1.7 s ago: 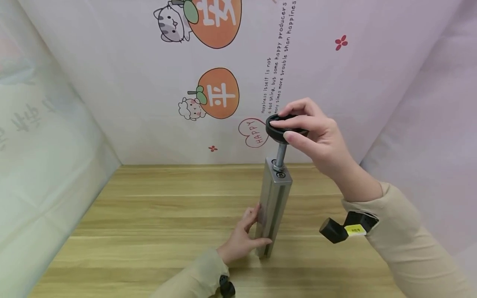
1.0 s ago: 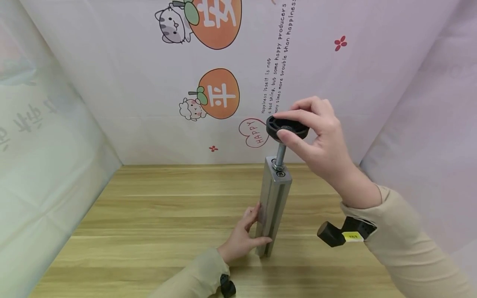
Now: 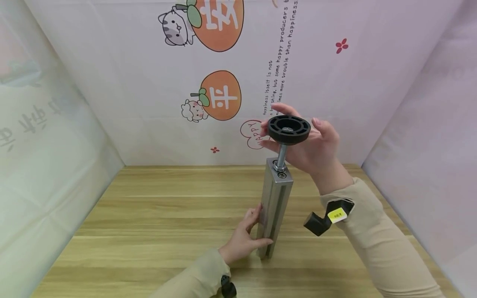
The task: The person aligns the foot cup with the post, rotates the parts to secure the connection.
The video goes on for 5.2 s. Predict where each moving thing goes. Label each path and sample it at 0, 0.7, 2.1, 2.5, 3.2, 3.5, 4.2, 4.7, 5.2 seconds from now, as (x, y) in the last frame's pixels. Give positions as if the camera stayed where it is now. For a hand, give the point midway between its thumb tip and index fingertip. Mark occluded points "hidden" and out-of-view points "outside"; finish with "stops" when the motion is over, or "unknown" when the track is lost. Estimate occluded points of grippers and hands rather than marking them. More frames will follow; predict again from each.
right hand: (296, 115) (297, 121) (288, 123) (286, 125) (285, 126) (300, 124) (296, 116) (298, 125) (300, 127)

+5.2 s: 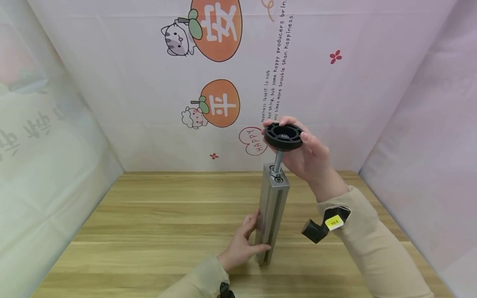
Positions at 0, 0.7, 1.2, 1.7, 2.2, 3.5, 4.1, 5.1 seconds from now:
right hand: (294, 133) (284, 133) (284, 130) (288, 132) (288, 125) (289, 129) (287, 132) (279, 130)

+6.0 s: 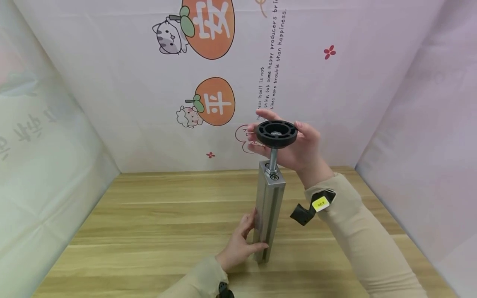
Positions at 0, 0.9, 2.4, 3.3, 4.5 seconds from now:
right hand: (280, 121) (287, 127) (272, 128) (281, 122) (284, 129)

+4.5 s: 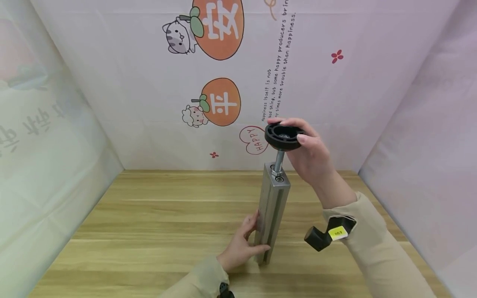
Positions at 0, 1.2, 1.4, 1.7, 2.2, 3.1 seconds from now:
black foot cup with threaded stem: (283, 138) (284, 135) (292, 133) (303, 136) (308, 176) (298, 211)
silver aluminum post: (272, 214) (265, 212) (258, 206) (249, 199) (236, 204) (231, 212)
left hand: (269, 227) (262, 223) (254, 219) (242, 214) (232, 213) (231, 215)
right hand: (293, 131) (285, 136) (288, 135) (301, 137) (311, 172) (305, 204)

